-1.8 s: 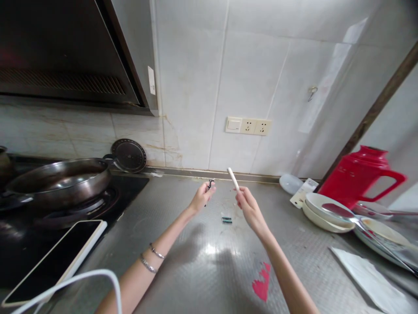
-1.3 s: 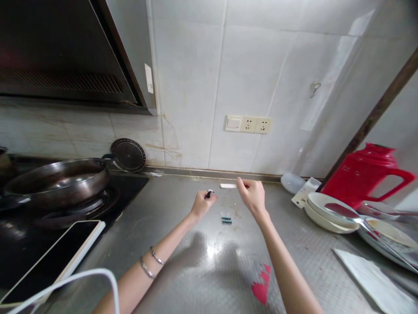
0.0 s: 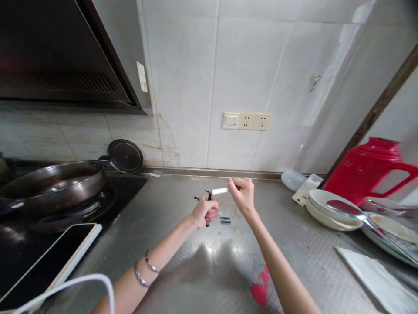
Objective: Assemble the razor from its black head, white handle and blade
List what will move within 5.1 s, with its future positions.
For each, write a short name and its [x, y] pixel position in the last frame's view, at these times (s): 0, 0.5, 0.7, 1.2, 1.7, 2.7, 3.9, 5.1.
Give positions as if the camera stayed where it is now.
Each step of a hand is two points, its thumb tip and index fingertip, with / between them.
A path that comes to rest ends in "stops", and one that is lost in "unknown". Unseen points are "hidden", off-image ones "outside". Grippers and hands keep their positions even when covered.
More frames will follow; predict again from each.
black and silver razor handle: [208, 208] [212, 214] [209, 211] [204, 200] [206, 195] [207, 194] [203, 202] [208, 207]
white toothbrush: [230, 189] [229, 190] [229, 189] [235, 179] [212, 229] [214, 222] [225, 198] [226, 189]
left hand: [220, 208]/[207, 208] [219, 215]/[207, 211] [218, 213]/[206, 209] [215, 199]/[206, 202] [213, 198]/[207, 204] [214, 198]/[209, 205] [209, 199]/[203, 208] [218, 196]/[212, 202]
right hand: [231, 180]/[239, 194] [229, 181]/[238, 195] [230, 181]/[238, 194] [236, 177]/[234, 187] [215, 217]/[210, 230] [215, 213]/[211, 225] [222, 199]/[235, 209] [220, 188]/[229, 197]

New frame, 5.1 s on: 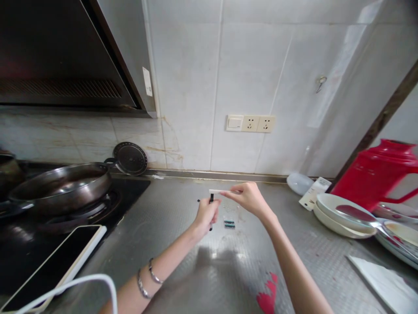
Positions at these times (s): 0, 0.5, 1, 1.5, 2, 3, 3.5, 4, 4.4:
black and silver razor handle: [212, 210] [208, 204] [204, 200] [201, 196] [205, 200] [208, 202] [207, 203] [206, 200] [210, 192]
white toothbrush: [231, 193] [238, 189] [247, 186] [247, 195] [224, 248] [223, 244] stops
green and black razor blade cartridge: [229, 222] [229, 222] [229, 222] [229, 222] [229, 222] [229, 222] [228, 222] [227, 219] [220, 186]
left hand: [222, 199]/[216, 205] [220, 197]/[213, 204] [215, 192]/[207, 199] [212, 188]/[204, 196] [217, 191]/[209, 201] [219, 196]/[211, 203] [218, 196]/[211, 204] [216, 193]/[209, 200] [214, 192]/[218, 191]
right hand: [224, 191]/[234, 200] [231, 188]/[239, 198] [241, 187]/[245, 193] [243, 190]/[239, 194] [224, 231]/[225, 237] [232, 221]/[229, 223] [231, 221]/[229, 225] [230, 218]/[228, 221] [224, 186]/[221, 187]

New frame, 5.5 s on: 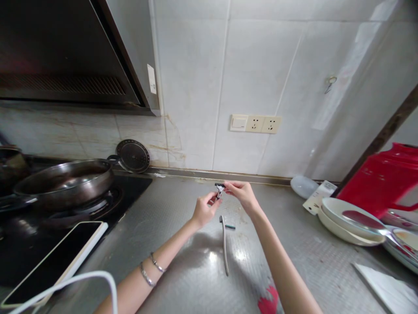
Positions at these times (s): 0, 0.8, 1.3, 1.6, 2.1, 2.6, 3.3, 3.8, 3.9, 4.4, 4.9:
black and silver razor handle: [217, 196] [218, 198] [219, 197] [219, 196] [213, 199] [216, 215] [214, 236] stops
green and black razor blade cartridge: [220, 185] [219, 186] [220, 186] [222, 185] [214, 180] [216, 196] [213, 217] stops
left hand: [221, 200]/[222, 198] [223, 201]/[223, 200] [223, 200]/[224, 200] [223, 198]/[224, 198] [215, 190]/[218, 186] [209, 193]/[207, 186] [204, 192]/[203, 190] [206, 205]/[203, 199] [207, 205]/[204, 199] [205, 203]/[203, 198] [214, 196]/[211, 191]
right hand: [225, 183]/[222, 185] [224, 184]/[221, 188] [225, 184]/[221, 188] [227, 182]/[223, 186] [220, 200]/[219, 207] [217, 218]/[222, 228] [217, 233]/[222, 242] [234, 204]/[238, 215] [236, 203]/[239, 213] [238, 200]/[241, 210] [236, 198]/[234, 199]

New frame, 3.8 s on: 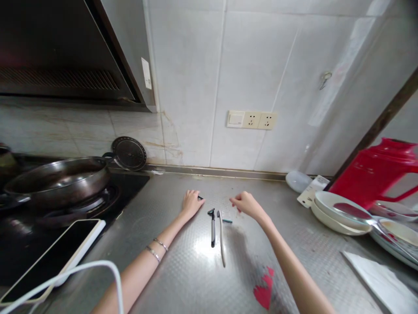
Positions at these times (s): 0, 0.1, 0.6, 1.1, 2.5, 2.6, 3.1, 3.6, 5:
dark razor blade cartridge with green strip: [200, 198] [201, 199] [201, 197] hidden [233, 197] [233, 198] [231, 202] hidden [235, 209]
left hand: [203, 201]/[201, 196] [204, 201]/[201, 195] [203, 199]/[200, 194] [211, 192]/[208, 187] [227, 210]/[230, 202] [224, 205]/[227, 199] [229, 203]/[229, 204] [232, 204]/[231, 207] [227, 224]/[230, 206]
right hand: [231, 200]/[235, 210] [233, 198]/[236, 208] [235, 195]/[237, 205] [233, 193]/[231, 195] [238, 199]/[235, 199] [237, 200]/[235, 201] [235, 200]/[230, 202] [227, 197]/[225, 196] [241, 212]/[239, 213]

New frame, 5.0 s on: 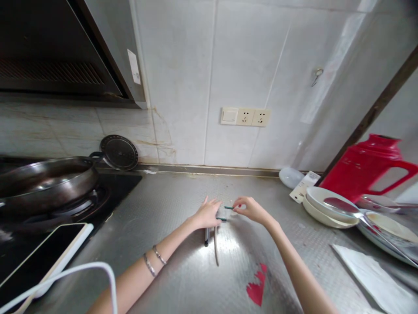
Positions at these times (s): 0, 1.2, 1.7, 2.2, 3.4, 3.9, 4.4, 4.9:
black and silver razor handle: [207, 235] [207, 235] [207, 235] [205, 231] hidden hidden [269, 228] [269, 228]
white toothbrush: [216, 238] [216, 238] [216, 238] [216, 238] [217, 228] [252, 222] [266, 226] [279, 229]
green and black razor blade cartridge: [206, 212] [206, 212] [206, 212] [203, 212] [260, 210] stops
dark razor blade cartridge with green strip: [229, 208] [222, 216] hidden hidden [223, 219] stops
left hand: [221, 223]/[224, 204] [223, 222]/[224, 206] [202, 195]/[203, 199] [200, 215]/[197, 223] [217, 238]/[214, 241] [244, 243]/[238, 239] [221, 225]/[218, 204] [221, 222]/[219, 203]
right hand: [234, 210]/[233, 211] [229, 214]/[227, 214] [210, 222]/[212, 229] [208, 227]/[208, 228] [248, 221]/[252, 230] [249, 215]/[252, 230] unknown

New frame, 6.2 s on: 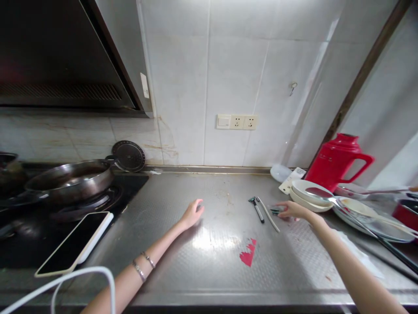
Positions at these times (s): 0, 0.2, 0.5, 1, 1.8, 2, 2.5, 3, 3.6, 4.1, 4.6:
black and silver razor handle: [258, 211] [258, 211] [258, 211] [258, 211] [258, 211] [258, 211] [258, 211] [258, 211] [250, 207] [213, 211] [207, 214]
green and black razor blade cartridge: [252, 200] [252, 200] [252, 200] [252, 200] [252, 200] [252, 200] [252, 200] [252, 200] [243, 194] [207, 198] [203, 198]
left hand: [202, 208]/[204, 202] [196, 203]/[198, 203] [187, 201]/[187, 204] [189, 201]/[189, 206] [189, 202]/[188, 207] [188, 202]/[188, 207] [190, 203]/[189, 206] [190, 202]/[189, 206] [194, 201]/[191, 207] [217, 204]/[209, 214] [208, 206]/[204, 214]
right hand: [281, 215]/[275, 206] [276, 209]/[274, 201] [239, 197]/[245, 204] [222, 203]/[225, 209] [223, 203]/[226, 209] [223, 203]/[226, 208] [227, 198]/[230, 205] [257, 211]/[264, 219] [249, 209]/[252, 216] [214, 216]/[216, 218] [213, 219]/[218, 222]

